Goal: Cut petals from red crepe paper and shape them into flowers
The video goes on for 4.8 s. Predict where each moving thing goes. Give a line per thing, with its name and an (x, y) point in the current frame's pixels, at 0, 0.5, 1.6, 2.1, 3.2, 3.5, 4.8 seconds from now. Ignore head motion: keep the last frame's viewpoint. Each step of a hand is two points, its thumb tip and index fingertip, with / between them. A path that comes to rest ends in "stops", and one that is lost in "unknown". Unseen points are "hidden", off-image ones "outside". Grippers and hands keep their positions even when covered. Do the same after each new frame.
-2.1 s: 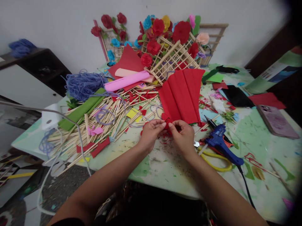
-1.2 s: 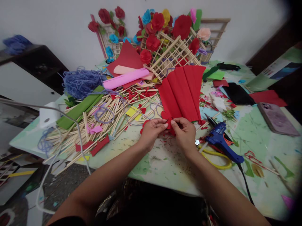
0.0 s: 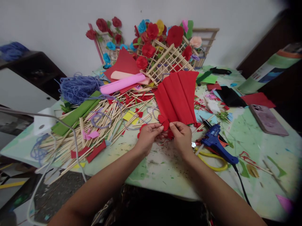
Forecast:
small stack of red paper petals: (166, 126) (166, 126) (163, 128) (138, 112) (137, 113) (137, 113) (142, 117)
single red paper petal: hidden hidden hidden (151, 145) (142, 139) stops
left hand: (166, 127)/(164, 128) (166, 128)/(162, 127) (161, 128)/(160, 128) (138, 112)/(137, 113) (136, 113)/(136, 114) (136, 112)/(137, 114) (144, 118)/(141, 118)
right hand: (170, 124)/(168, 129) (170, 124)/(167, 129) (168, 125)/(166, 129) (154, 142)/(155, 148) (145, 138)/(151, 142) (146, 135)/(148, 134) (149, 119)/(152, 125)

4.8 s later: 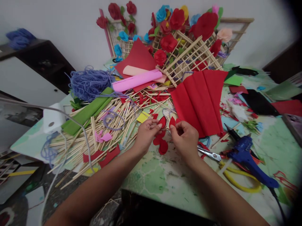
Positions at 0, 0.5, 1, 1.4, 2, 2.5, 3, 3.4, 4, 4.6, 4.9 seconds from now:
small stack of red paper petals: (162, 122) (167, 122) (165, 124) (167, 125) (170, 123) (169, 126) (166, 125) (167, 126) (166, 126) (169, 127) (169, 127)
left hand: (165, 124)/(160, 123) (167, 126)/(165, 125) (166, 126)/(164, 126) (166, 127)/(165, 126) (169, 129)/(171, 126) (168, 130)/(168, 126) (168, 129)/(168, 127) (169, 129)/(170, 130) (170, 129)/(170, 133) (172, 132)/(170, 130) (171, 132)/(170, 130)
right hand: (171, 126)/(173, 132) (169, 126)/(166, 131) (171, 124)/(170, 125) (170, 126)/(170, 130) (170, 126)/(170, 132) (173, 126)/(171, 128) (173, 125)/(176, 123) (171, 126)/(172, 131) (169, 127)/(171, 129) stops

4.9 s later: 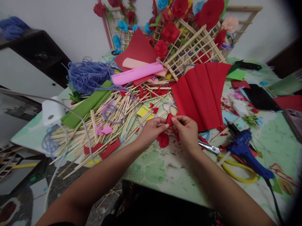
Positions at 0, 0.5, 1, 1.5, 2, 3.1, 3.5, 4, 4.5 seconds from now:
small stack of red paper petals: (170, 120) (168, 120) (169, 121) (169, 121) (168, 118) (187, 142) (191, 156) (193, 151) (179, 143)
left hand: (172, 125)/(170, 123) (170, 123)/(169, 123) (170, 125)/(167, 123) (171, 123)/(168, 127) (169, 122)/(168, 123) (171, 135)/(170, 129) (196, 163)/(190, 163) (198, 157)/(192, 159) (183, 145)/(180, 145)
right hand: (172, 117)/(172, 120) (175, 115)/(172, 121) (172, 120)/(171, 122) (172, 119)/(171, 122) (173, 120)/(171, 121) (188, 144)/(189, 148) (194, 159)/(193, 163) (195, 154)/(194, 158) (194, 152)/(195, 157)

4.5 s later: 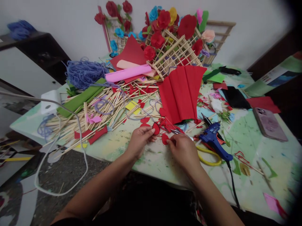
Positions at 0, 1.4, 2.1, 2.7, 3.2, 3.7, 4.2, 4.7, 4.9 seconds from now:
large creased red crepe paper sheet: (182, 93) (182, 93) (182, 93) (179, 95) (176, 95) (176, 94) (183, 89) (203, 68) (199, 73)
left hand: (157, 130)/(157, 132) (155, 128)/(151, 128) stops
right hand: (170, 139)/(171, 144) (173, 120)/(170, 120) (198, 142)/(195, 145) (191, 119)/(191, 122) (185, 99)/(184, 94) (155, 107)/(163, 90) (186, 95)/(192, 91) (194, 82)/(201, 81) (188, 84)/(200, 83)

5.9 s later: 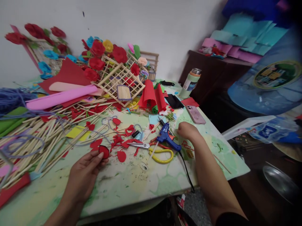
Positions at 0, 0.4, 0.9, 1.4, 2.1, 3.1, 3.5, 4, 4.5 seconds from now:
small stack of red paper petals: (104, 152) (102, 152) (102, 154) (104, 154) (103, 154) (104, 146) (100, 143) (100, 144) (102, 142)
thin wooden toothpick: hidden hidden hidden hidden hidden (122, 166) (117, 166) (114, 174) (112, 175)
left hand: (104, 155)/(100, 151) (103, 155)/(99, 152) (102, 157)/(99, 153) (105, 156)/(101, 153) (104, 156)/(100, 152) (105, 148)/(104, 148) (101, 145)/(101, 145) (102, 145)/(100, 144) (105, 143)/(103, 143)
right hand: (179, 131)/(179, 131) (200, 132)/(196, 133) (219, 134)/(214, 137) (241, 125)/(233, 123) (184, 137)/(181, 136) (129, 166)/(125, 163) (124, 166)/(122, 167) (122, 172)/(120, 172) (156, 146)/(161, 134)

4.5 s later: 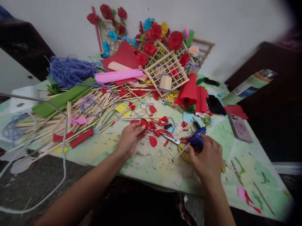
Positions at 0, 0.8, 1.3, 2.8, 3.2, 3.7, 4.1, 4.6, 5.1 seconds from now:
small stack of red paper petals: (144, 124) (146, 121) (151, 123) (152, 124) (152, 125) (151, 123) stops
blue hot glue gun: (197, 140) (212, 137) (165, 142) (167, 140) (166, 141) (166, 142) (166, 142) (164, 143) (177, 142)
left hand: (147, 126)/(144, 125) (148, 123)/(146, 122) (153, 125)/(151, 124) (154, 126)/(153, 126) (154, 127)/(153, 126) (152, 125)/(150, 125) stops
right hand: (190, 146)/(198, 137) (204, 143)/(212, 138) (160, 150)/(160, 149) (162, 147)/(162, 152) (162, 147)/(163, 153) (161, 148)/(162, 155) (162, 149)/(162, 155) (160, 149)/(162, 156) (170, 148)/(169, 152)

